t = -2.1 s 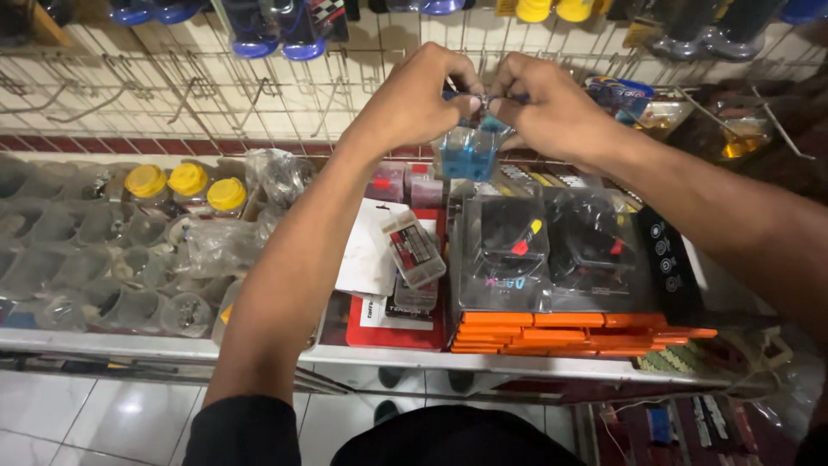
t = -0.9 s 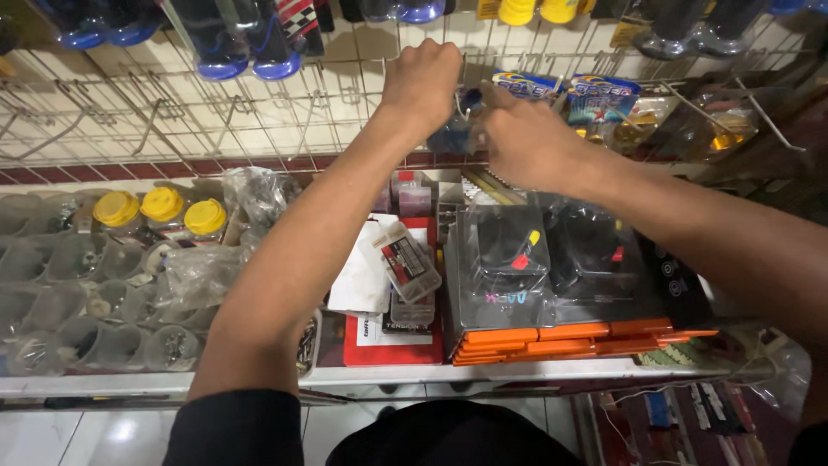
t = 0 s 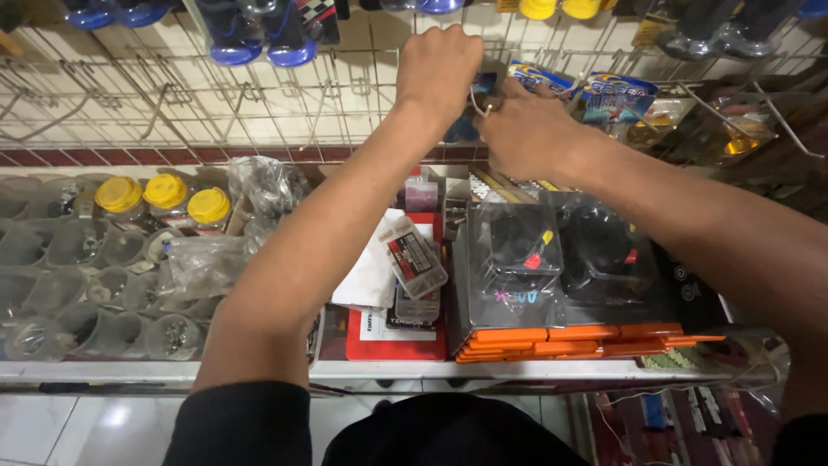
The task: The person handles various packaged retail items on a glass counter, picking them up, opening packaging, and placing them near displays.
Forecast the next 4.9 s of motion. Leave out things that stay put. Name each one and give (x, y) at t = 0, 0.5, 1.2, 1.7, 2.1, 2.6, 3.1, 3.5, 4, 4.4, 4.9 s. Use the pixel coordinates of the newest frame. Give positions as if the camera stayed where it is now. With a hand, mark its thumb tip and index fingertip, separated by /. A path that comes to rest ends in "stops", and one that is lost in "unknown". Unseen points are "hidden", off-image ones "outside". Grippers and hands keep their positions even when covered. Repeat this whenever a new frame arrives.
clear blister pack with blue header and light-blue part: (471, 110) (480, 116) (475, 132) (475, 132) (475, 132) hidden hidden hidden hidden hidden hidden
left hand: (452, 67)/(459, 62) (441, 124)/(451, 96) (418, 291)/(421, 249) outside outside outside outside outside outside outside unknown
right hand: (502, 153)/(483, 121) (512, 188)/(499, 149) (470, 362)/(442, 302) outside outside outside outside outside outside outside unknown

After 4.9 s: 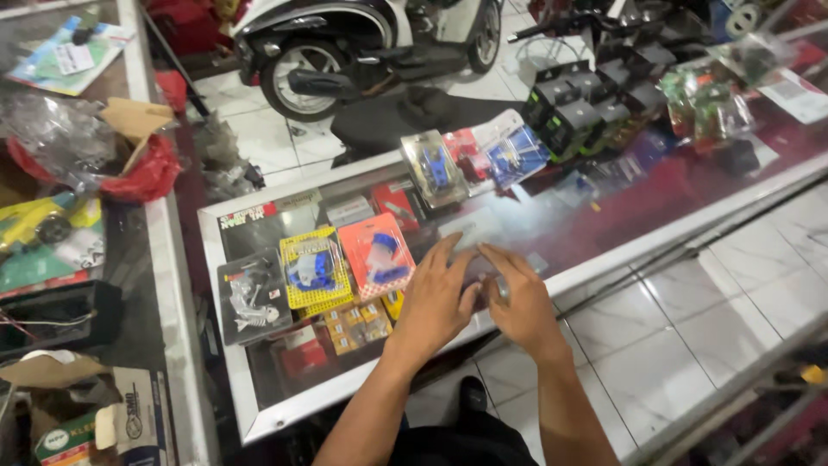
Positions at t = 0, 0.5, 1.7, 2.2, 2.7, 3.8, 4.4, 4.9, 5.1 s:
dark grey carded blister pack: (433, 168) (433, 168) (403, 134) (420, 144) (435, 164) (477, 196) (572, 273) (656, 326) (694, 337)
left hand: (477, 286)/(471, 246) (453, 197)/(439, 157) (420, 157)/(395, 135) (437, 148)/(416, 132) (439, 133)/(434, 119) (489, 172)/(483, 169) (593, 239)/(586, 241) (709, 287)/(695, 294) (758, 303)/(747, 305)
right hand: (485, 273)/(482, 240) (464, 182)/(454, 152) (437, 154)/(432, 133) (456, 126)/(450, 109) (455, 134)/(455, 121) (498, 169)/(499, 164) (600, 246)/(600, 240) (714, 303)/(718, 300) (767, 318)/(766, 318)

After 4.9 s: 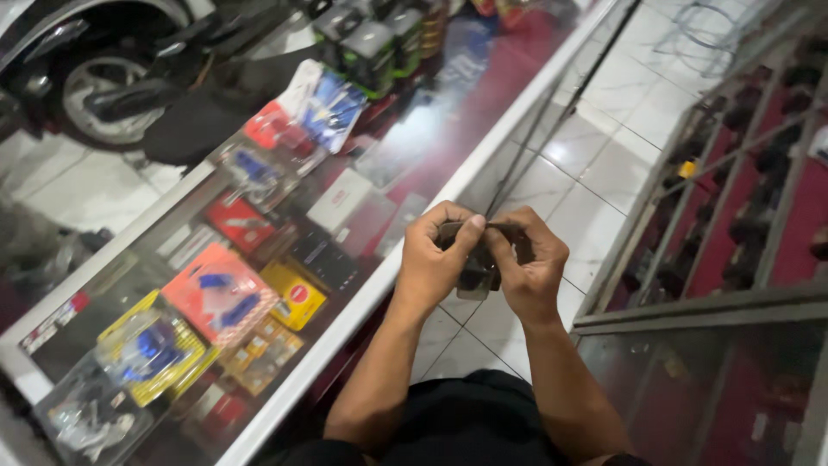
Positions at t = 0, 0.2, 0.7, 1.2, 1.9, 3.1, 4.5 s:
dark grey carded blister pack: (476, 259) (519, 248) (703, 271) outside outside outside outside
left hand: (479, 219)/(475, 228) (524, 213)/(520, 216) (720, 240)/(716, 240) outside outside outside outside
right hand: (490, 230)/(491, 227) (537, 221)/(537, 221) (736, 249)/(731, 252) outside outside outside outside

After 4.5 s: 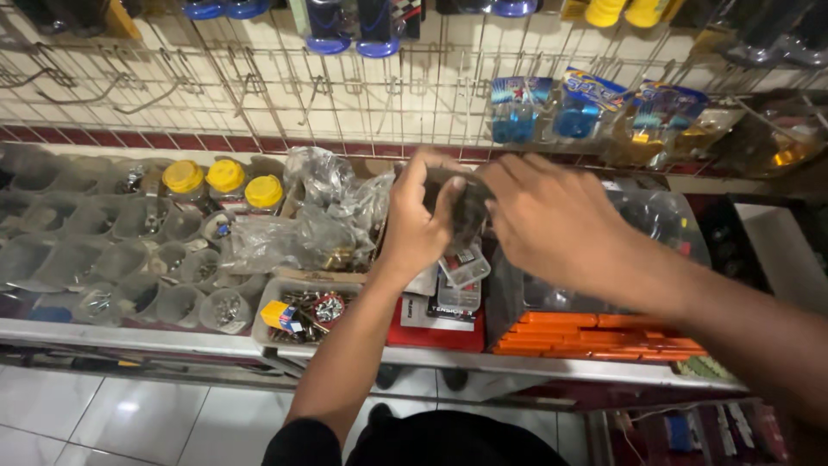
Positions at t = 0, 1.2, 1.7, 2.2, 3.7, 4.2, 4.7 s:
dark grey carded blister pack: (463, 207) (468, 148) (471, 111) (471, 109) (475, 100) (466, 111) (466, 111)
left hand: (459, 179)/(454, 174) (462, 108)/(465, 102) (462, 71)/(459, 58) (465, 84)/(469, 59) (482, 79)/(482, 52) (476, 128)/(460, 98) (534, 147)/(492, 120)
right hand: (496, 209)/(496, 186) (486, 114)/(482, 100) (490, 120)/(487, 86) (490, 127)/(488, 109) (542, 100)/(533, 76) (577, 92)/(577, 86) (554, 94)/(564, 81)

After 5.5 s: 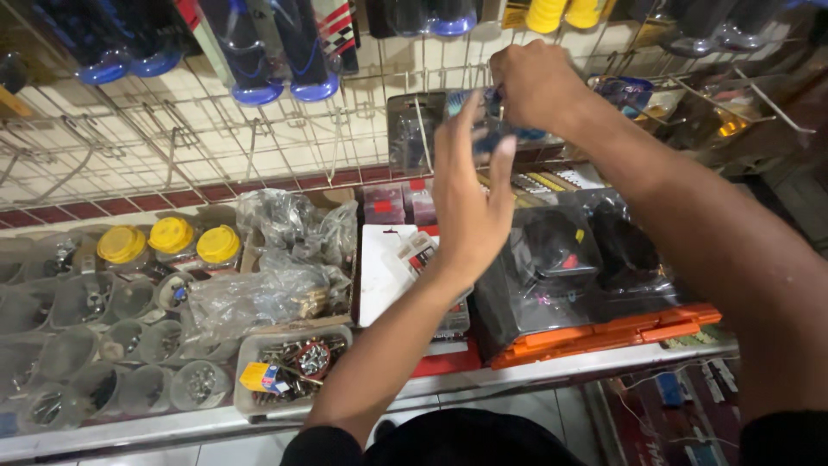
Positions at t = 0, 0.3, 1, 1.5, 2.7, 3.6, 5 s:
clear blister pack with blue header and light-blue part: (481, 116) (468, 111) (491, 129) (512, 155) (658, 124) (646, 116) (581, 122)
left hand: (508, 146)/(484, 102) (522, 116)/(517, 110) (520, 115)/(457, 84) (513, 113)/(496, 92) (622, 87)/(617, 75) (612, 71)/(607, 67) (538, 117)/(561, 88)
right hand: (511, 101)/(507, 85) (501, 92)/(499, 86) (512, 122)/(506, 101) (529, 118)/(522, 116) (646, 86)/(643, 84) (644, 73)/(636, 76) (590, 117)/(581, 90)

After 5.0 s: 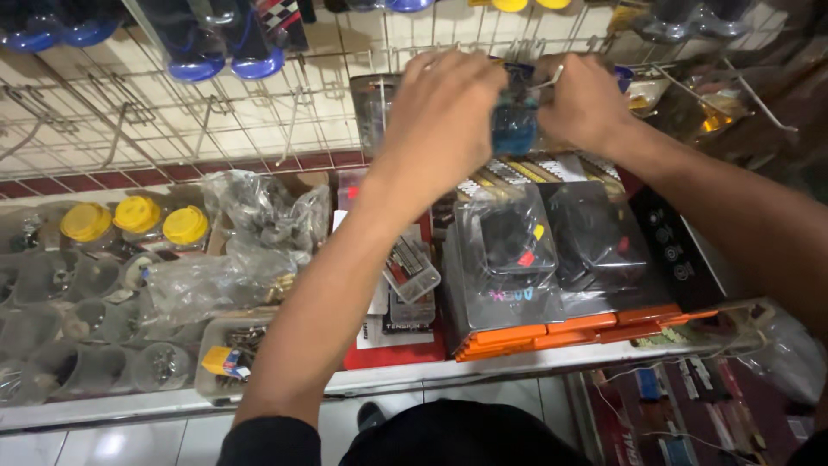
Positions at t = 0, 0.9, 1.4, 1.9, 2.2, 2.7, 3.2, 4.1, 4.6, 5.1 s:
clear blister pack with blue header and light-blue part: (515, 114) (515, 113) (507, 113) (443, 134) (443, 134) (443, 134) (443, 134) hidden hidden hidden
dark grey carded blister pack: (371, 113) (371, 113) (371, 113) (371, 113) (374, 120) (375, 113) (380, 155) (386, 186) (398, 216) (467, 149)
left hand: (473, 107)/(496, 75) (491, 92)/(501, 75) (521, 58)/(494, 72) (358, 118)/(367, 75) (364, 116)/(328, 65) (363, 90)/(343, 77) (364, 121)/(356, 114) (360, 156)/(354, 147) (366, 189)/(361, 180) (444, 133)/(439, 99)
right hand: (547, 107)/(539, 78) (545, 98)/(548, 77) (570, 100)/(569, 76) (505, 126)/(487, 116) (430, 130)/(395, 104) (405, 169)/(400, 159) (410, 167)/(388, 156) (386, 157)/(390, 145) (401, 190)/(402, 181) (490, 107)/(491, 99)

